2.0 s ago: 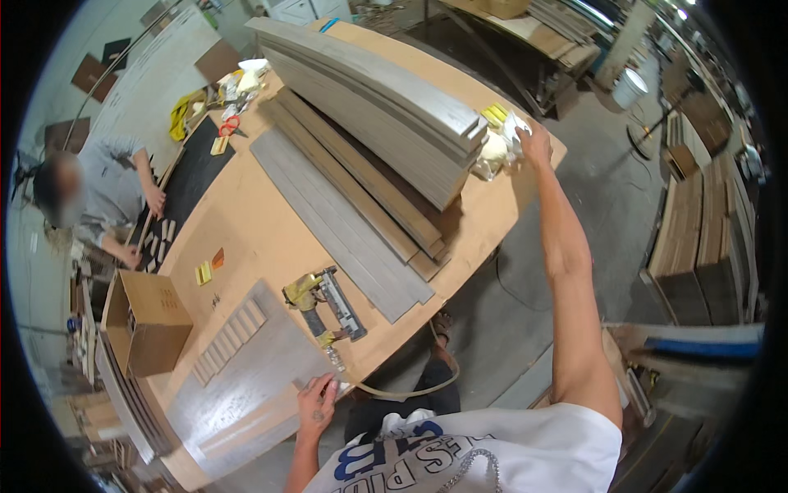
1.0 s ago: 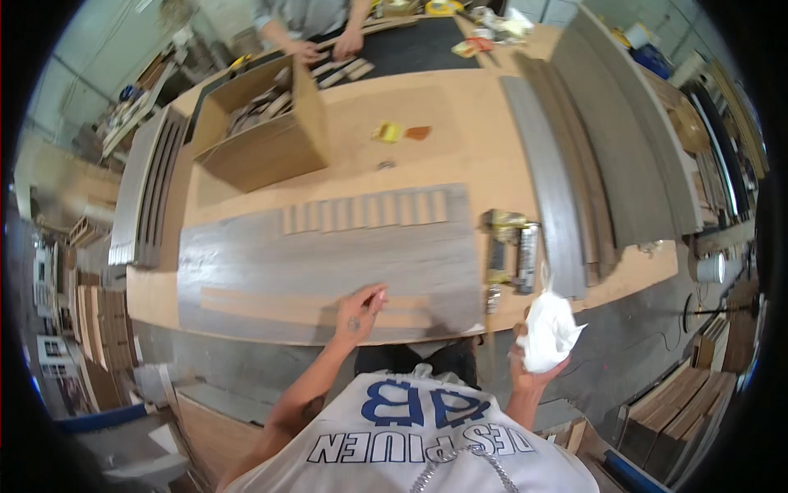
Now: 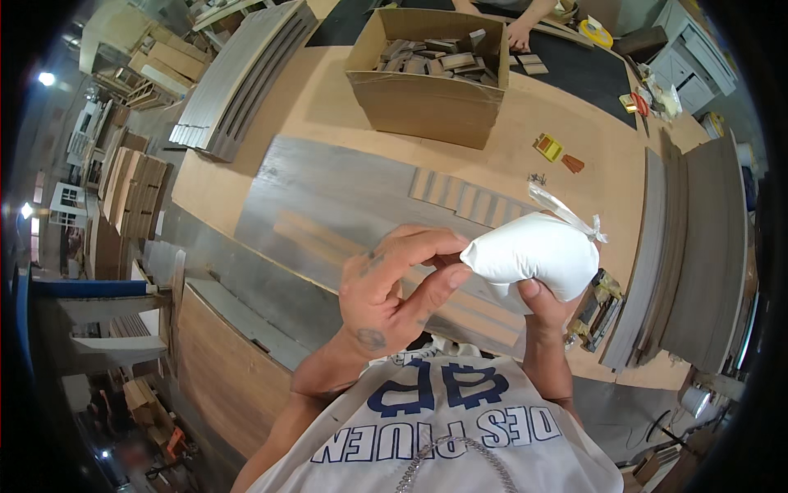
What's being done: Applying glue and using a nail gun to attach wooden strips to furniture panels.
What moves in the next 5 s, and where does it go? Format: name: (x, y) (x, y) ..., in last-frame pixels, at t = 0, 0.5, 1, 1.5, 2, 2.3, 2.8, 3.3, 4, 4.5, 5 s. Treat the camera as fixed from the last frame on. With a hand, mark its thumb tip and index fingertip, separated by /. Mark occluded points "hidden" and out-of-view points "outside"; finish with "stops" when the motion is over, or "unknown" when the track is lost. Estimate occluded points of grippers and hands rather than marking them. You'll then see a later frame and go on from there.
white glue bag: (537, 254) (518, 220) (476, 212) (520, 244) (543, 186) (459, 177) (451, 173) (454, 178) (452, 192) (467, 194) (470, 196)
left hand: (462, 270)/(457, 237) (434, 228)/(429, 193) (400, 185)/(395, 171) (405, 197)/(404, 214) (377, 234)/(360, 216) (424, 208)/(411, 182) (422, 207)/(415, 189) (421, 205)/(416, 190) (420, 208)/(412, 187) (398, 196)/(383, 177) (396, 196)/(385, 178)
right hand: (519, 281)/(560, 219) (498, 251)/(541, 191) (476, 242)/(512, 195) (539, 247)/(511, 216) (542, 174)/(545, 165) (453, 169)/(463, 159) (445, 167)/(458, 156) (450, 174)/(462, 161) (451, 188)/(462, 175) (465, 188)/(484, 183) (468, 192)/(485, 187)

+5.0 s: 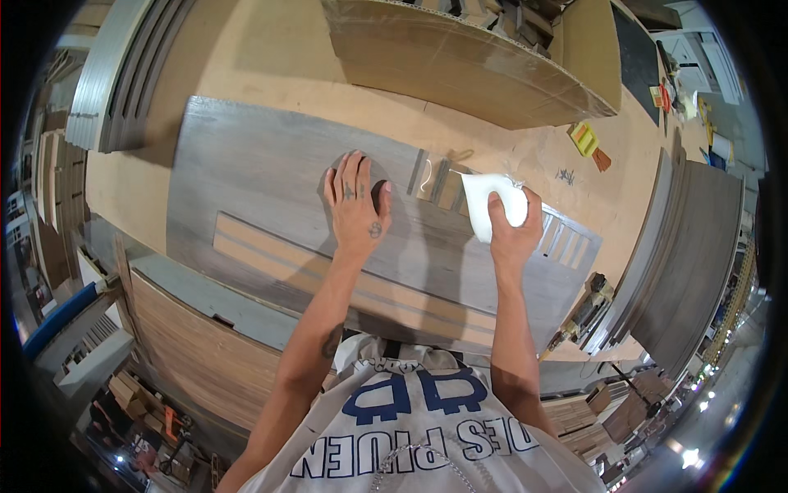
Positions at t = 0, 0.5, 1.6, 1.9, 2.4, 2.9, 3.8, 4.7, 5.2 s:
white glue bag: (494, 201) (472, 223) (511, 217) (491, 232) (518, 229) (521, 225) (524, 248) (531, 240) (525, 254)
right hand: (493, 197)/(513, 189) (475, 220)/(495, 210) (513, 210)/(530, 204) (496, 228)/(513, 220) (522, 225)/(539, 219) (525, 219)/(540, 214) (528, 246)/(545, 239) (537, 236)/(550, 231) (530, 251)/(543, 245)

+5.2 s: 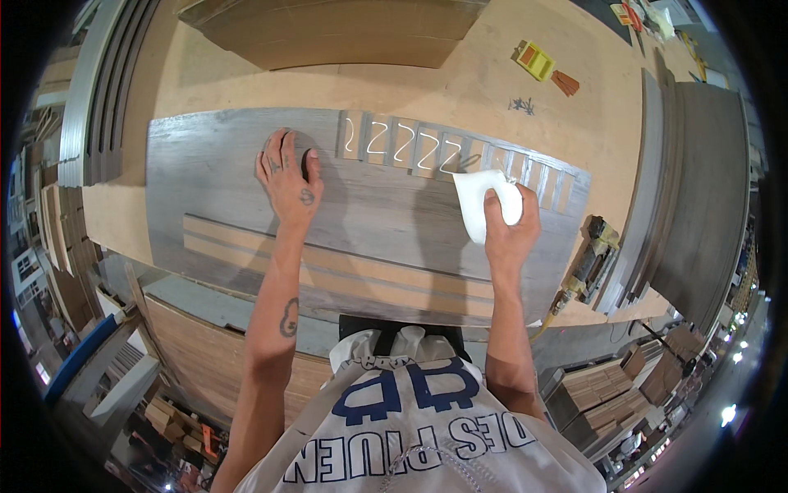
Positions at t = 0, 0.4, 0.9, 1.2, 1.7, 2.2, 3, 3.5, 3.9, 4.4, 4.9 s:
white glue bag: (486, 201) (511, 184) (511, 185) (494, 201) (523, 198) (523, 183) (521, 215) (540, 193) (546, 196) (530, 217) (557, 207)
right hand: (491, 196)/(507, 187) (515, 181)/(534, 174) (515, 180)/(531, 174) (500, 196)/(517, 188) (530, 193)/(546, 187) (531, 176)/(545, 171) (527, 210)/(541, 204) (549, 187)/(561, 183) (555, 189)/(566, 186) (538, 212)/(551, 208) (566, 201)/(578, 198)

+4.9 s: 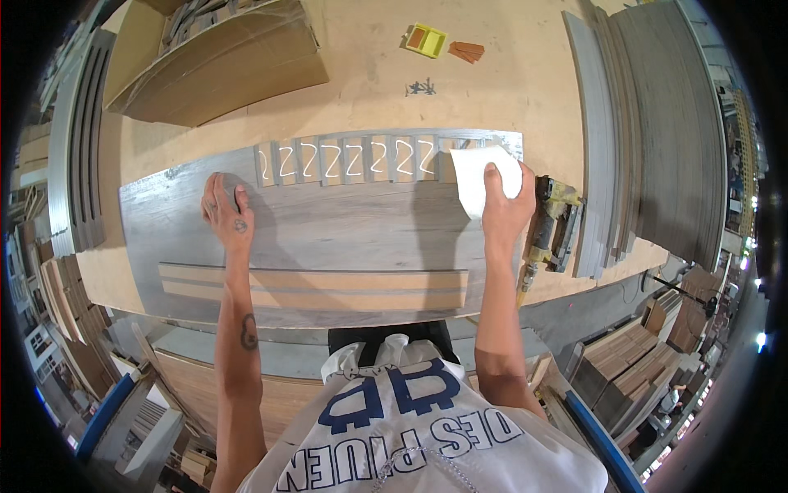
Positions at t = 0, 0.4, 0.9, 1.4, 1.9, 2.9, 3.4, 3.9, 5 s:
white glue bag: (485, 177) (480, 169) (481, 188) (496, 200) (509, 172) (507, 196) (526, 195) (525, 173) (542, 210)
left hand: (238, 188)/(220, 175) (238, 190)/(221, 176) (240, 188)/(221, 175) (240, 190)/(218, 179) (468, 243)/(474, 218) (465, 242)/(468, 216) stops
right hand: (491, 169)/(508, 163) (487, 158)/(500, 152) (487, 179)/(501, 174) (500, 191)/(515, 184) (511, 162)/(524, 156) (504, 187)/(515, 180) (524, 187)/(536, 178) (526, 159)/(536, 155) (540, 196)/(550, 191)

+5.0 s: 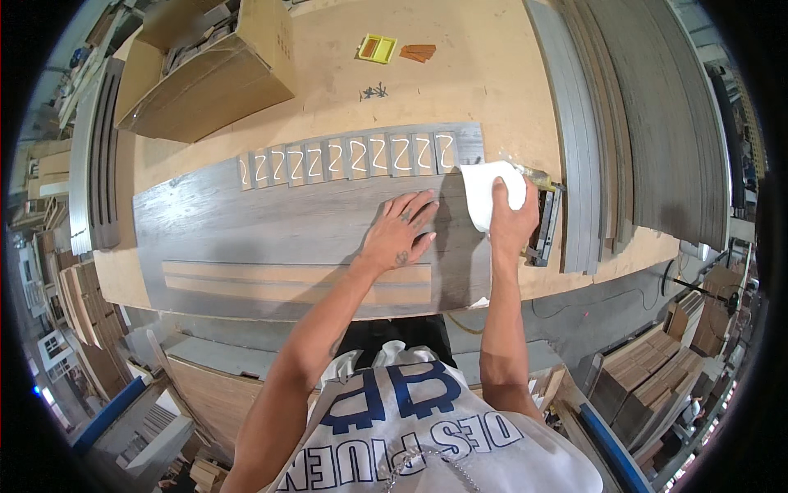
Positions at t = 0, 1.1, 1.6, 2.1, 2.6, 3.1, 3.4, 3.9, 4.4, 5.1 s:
white glue bag: (492, 191) (680, 285) (661, 225) (669, 235) stops
long wooden strip: (293, 291) (293, 291) (293, 291) (285, 294) (287, 257) (276, 276) (274, 274) (279, 280) (283, 287) (272, 278)
long wooden strip: (293, 272) (293, 272) (293, 272) (286, 264) (291, 232) (279, 245) stops
small wooden block: (446, 152) (446, 152) (446, 152) (446, 152) (446, 152) (453, 194) (435, 217) (434, 266) (420, 282) (410, 261)
left hand: (431, 237)/(434, 206) (429, 259)/(418, 243) (456, 296)/(449, 283) (201, 271)/(180, 273) (199, 260)/(182, 263) (350, 265)/(339, 228) (373, 297)/(370, 265) (386, 283)/(381, 255) (389, 293)/(386, 265) (386, 285)/(386, 260)
right hand: (501, 182)/(515, 177) (677, 290)/(677, 272) (661, 236)/(669, 230) (402, 306)/(426, 271) (439, 209)/(465, 177) (458, 212)/(452, 159) (434, 242)/(461, 204) (459, 279)/(472, 244) (428, 285)/(428, 243) (428, 282)/(429, 237)

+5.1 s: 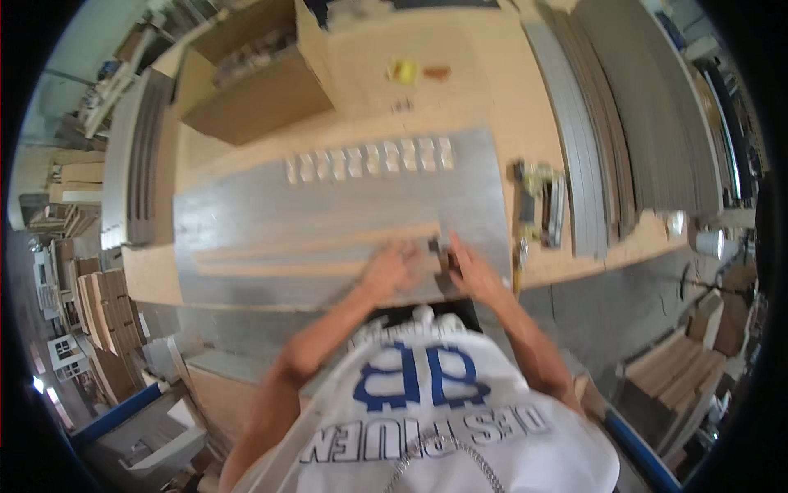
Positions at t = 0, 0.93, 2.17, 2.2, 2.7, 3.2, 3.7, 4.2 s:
long wooden strip: (314, 269) (290, 279) (294, 274) (294, 275) (302, 276) (308, 278) (324, 277) (324, 277)
small wooden block: (438, 250) (438, 265) (441, 269) (441, 270) (440, 265) (436, 264) (435, 277) (437, 277)
left hand: (416, 279)/(416, 257) (430, 281)/(427, 252) (430, 276)/(435, 255) (430, 276)/(435, 254) (426, 279)/(431, 255) (422, 280)/(421, 255) stops
right hand: (454, 274)/(454, 232) (453, 276)/(445, 258) (445, 269)/(450, 270) (446, 268)/(450, 269) (452, 277)/(448, 254) (453, 275)/(450, 262) (437, 282)/(442, 266) (517, 214)/(546, 201)

